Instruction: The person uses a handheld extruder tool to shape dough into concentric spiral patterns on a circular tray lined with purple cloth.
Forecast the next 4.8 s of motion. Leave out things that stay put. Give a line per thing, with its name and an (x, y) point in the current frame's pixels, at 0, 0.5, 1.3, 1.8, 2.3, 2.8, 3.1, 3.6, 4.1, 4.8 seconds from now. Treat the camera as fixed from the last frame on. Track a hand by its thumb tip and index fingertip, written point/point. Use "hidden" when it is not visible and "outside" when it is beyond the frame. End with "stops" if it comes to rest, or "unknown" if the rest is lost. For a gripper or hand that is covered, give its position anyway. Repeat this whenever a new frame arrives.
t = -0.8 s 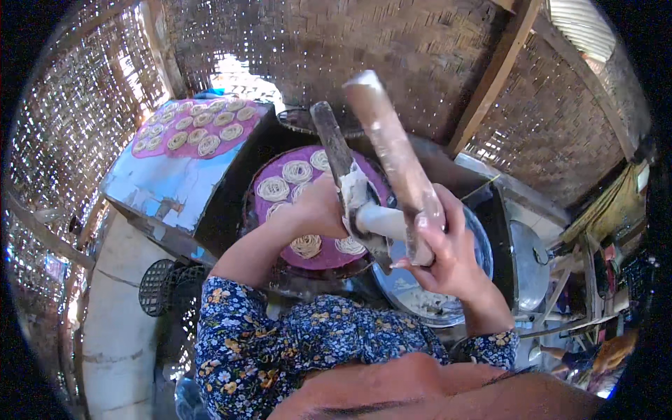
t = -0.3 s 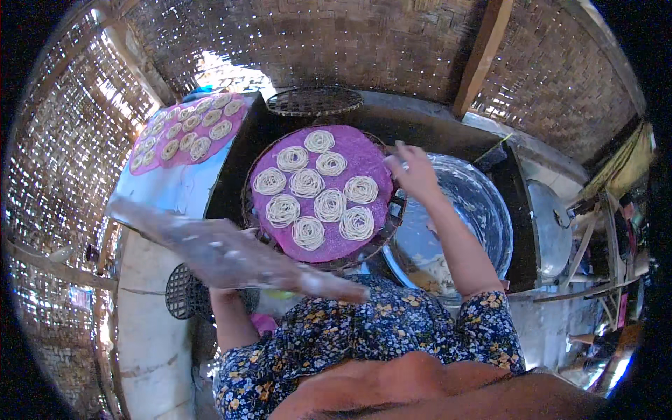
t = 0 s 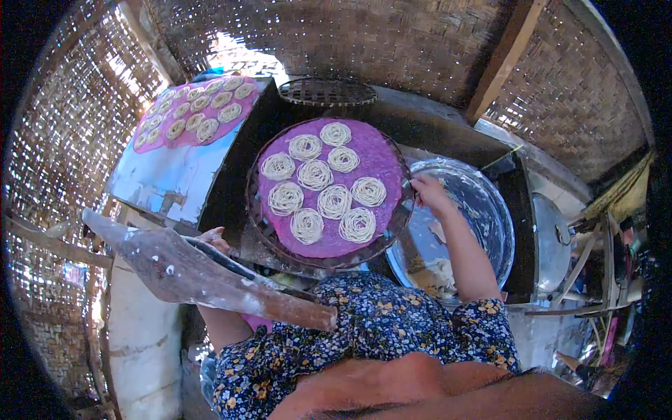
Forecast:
wooden two-handled dough extruder: (189, 269) (287, 227) (456, 216) (407, 198) (402, 182) (406, 190) (396, 198) (427, 217) (440, 198) (433, 165)
left hand: (196, 228)/(215, 229) (292, 250)/(290, 203) (383, 145)/(412, 35) (325, 101)/(351, 95) (290, 91)/(326, 82) (281, 101)/(312, 93) (268, 107)/(302, 104) (388, 191)/(398, 199) (388, 210)/(387, 208) (343, 61)/(379, 62)
right hand: (411, 183)/(410, 183) (402, 275)/(387, 257) (489, 266)/(455, 251) (468, 241)/(440, 237) (470, 254)/(445, 230) (472, 269)/(453, 237) (463, 279)/(441, 252) (471, 288)/(449, 264) (472, 275)/(454, 251) (478, 204)/(452, 205)

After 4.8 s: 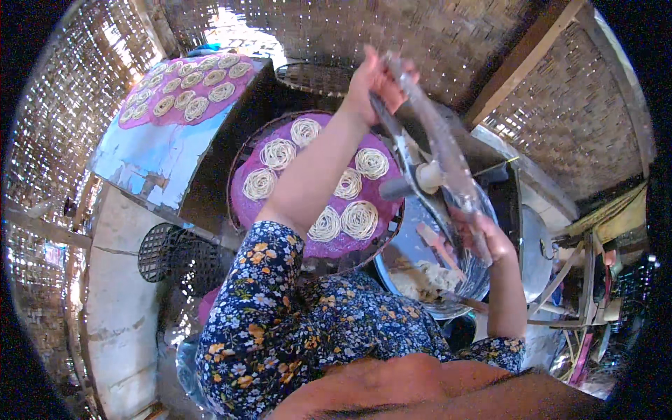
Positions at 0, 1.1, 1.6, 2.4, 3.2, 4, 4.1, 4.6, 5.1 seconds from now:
wooden two-handled dough extruder: (436, 170) (430, 158) (424, 178) (445, 157) (201, 272) (275, 263) stops
purple cloth with dough spirals: (317, 187) (317, 187) (317, 187) (317, 187) (314, 175) (316, 173) (324, 171) (318, 171) (312, 159)
left hand: (356, 49)/(394, 55) (325, 46)/(355, 65) (330, 63)/(369, 75) (400, 174)/(390, 169) (215, 257)/(207, 245) (263, 229)/(260, 222) (237, 221)/(230, 216) (245, 190)/(236, 178) (216, 157)/(220, 135)
right hand: (477, 215)/(447, 211) (470, 222)/(462, 214) (465, 239)/(456, 235) (467, 216)/(457, 218) (404, 172)/(405, 175) (400, 166)/(405, 168) (402, 167)/(405, 165) (399, 169)/(393, 158) (399, 154)/(388, 132)

